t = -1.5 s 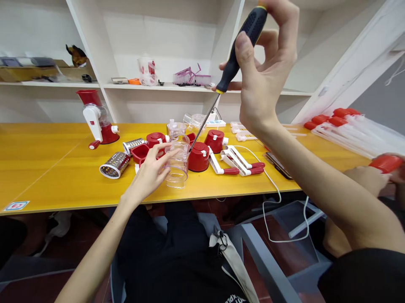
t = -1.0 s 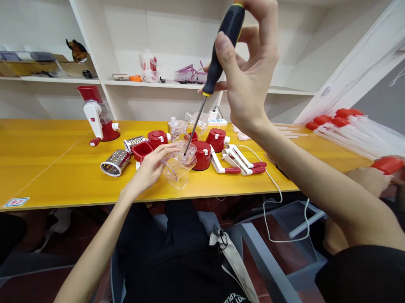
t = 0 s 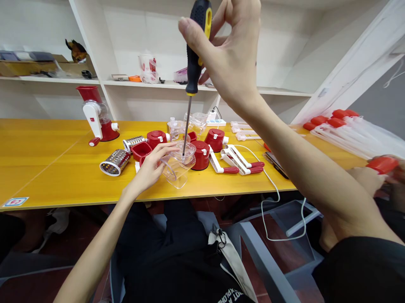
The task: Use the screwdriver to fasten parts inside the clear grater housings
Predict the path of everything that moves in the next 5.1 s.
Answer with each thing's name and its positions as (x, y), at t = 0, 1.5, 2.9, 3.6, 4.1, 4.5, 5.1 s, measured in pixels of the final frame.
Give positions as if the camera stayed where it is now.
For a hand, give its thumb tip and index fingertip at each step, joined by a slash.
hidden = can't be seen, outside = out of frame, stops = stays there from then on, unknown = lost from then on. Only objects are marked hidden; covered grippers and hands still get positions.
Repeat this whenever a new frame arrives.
right hand: (180, 19)/(194, 5) outside/(193, 6) outside/(195, 8) outside/(195, 2) outside (191, 2)/outside outside

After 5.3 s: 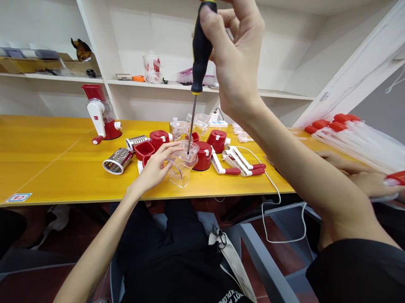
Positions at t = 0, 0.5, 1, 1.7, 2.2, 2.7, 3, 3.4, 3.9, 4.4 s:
right hand: (207, 8)/(202, 2) (223, 3)/(205, 1) (203, 10)/(204, 3) (203, 9)/(203, 9) (210, 1)/(204, 2) (210, 19)/(212, 1) (215, 17)/(214, 8) (226, 27)/(210, 5) (223, 17)/(214, 6) (206, 23)/(208, 10)

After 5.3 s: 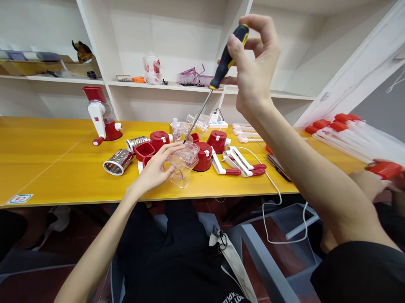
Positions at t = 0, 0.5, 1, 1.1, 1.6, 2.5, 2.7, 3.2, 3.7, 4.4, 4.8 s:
black and yellow screwdriver: (214, 85) (228, 88) (221, 98) (222, 99) (223, 103) (221, 102) (220, 106) (221, 107) (238, 92) (197, 93) (187, 94)
left hand: (177, 165)/(185, 147) (183, 167)/(178, 146) (177, 164)/(175, 146) (176, 164)/(175, 146) (177, 162)/(174, 146) (184, 161)/(175, 146) stops
right hand: (230, 42)/(240, 25) (248, 45)/(260, 29) (237, 62)/(243, 50) (237, 66)/(245, 55) (239, 71)/(246, 64) (238, 64)/(247, 53) (237, 73)/(244, 65) (236, 74)/(244, 67) (260, 50)/(271, 42) (206, 34)/(223, 27) (182, 23)/(187, 37)

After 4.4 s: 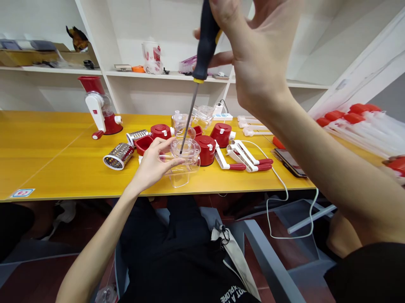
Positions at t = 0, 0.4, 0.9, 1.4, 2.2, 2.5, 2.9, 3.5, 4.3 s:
black and yellow screwdriver: (199, 77) (188, 77) (190, 77) (193, 78) (193, 77) (197, 76) (193, 75) (193, 74) (201, 75)
left hand: (184, 160)/(178, 137) (184, 160)/(178, 138) (185, 159)/(178, 138) (185, 159)/(178, 138) (186, 158)/(178, 137) (184, 161)/(178, 137) (183, 161)/(181, 145) (182, 149)/(185, 148) (188, 164)/(181, 137)

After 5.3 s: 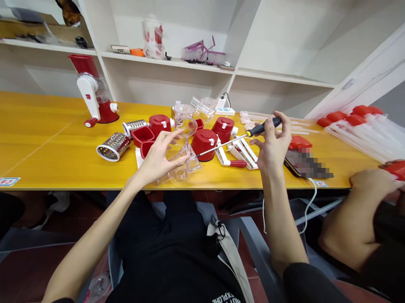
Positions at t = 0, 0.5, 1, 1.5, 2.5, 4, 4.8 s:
black and yellow screwdriver: (247, 135) (244, 136) (244, 137) (241, 140) (257, 134) (254, 135) (257, 133)
right hand: (268, 117)/(274, 114) (266, 121)/(264, 127) (263, 121)/(260, 127) (255, 122)/(251, 132) (284, 118)/(277, 120) (279, 118)/(276, 118) (289, 118)/(287, 116)

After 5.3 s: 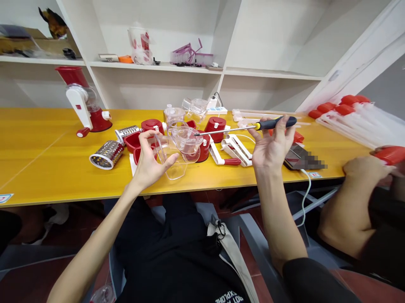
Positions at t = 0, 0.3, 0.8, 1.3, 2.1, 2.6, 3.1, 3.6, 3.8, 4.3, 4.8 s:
black and yellow screwdriver: (256, 126) (255, 126) (229, 75) (213, 70) (173, 60) (176, 61) (179, 62) (181, 62) (185, 61) (188, 62) (182, 61)
clear plastic grater housing: (178, 150) (178, 154) (176, 155) (176, 156) (176, 156) (173, 157) (172, 159) (177, 159) stops
left hand: (179, 156)/(161, 134) (176, 160)/(160, 141) (174, 162)/(163, 141) (174, 162)/(163, 142) (174, 162)/(164, 142) (175, 161)/(170, 136) (175, 154)/(177, 144) (184, 139)/(178, 145) (188, 139)/(178, 143) (187, 140)/(178, 143) (183, 142)/(179, 144)
right hand: (288, 114)/(283, 119) (288, 114)/(285, 117) (263, 11)/outside (225, 10)/outside outside outside unknown

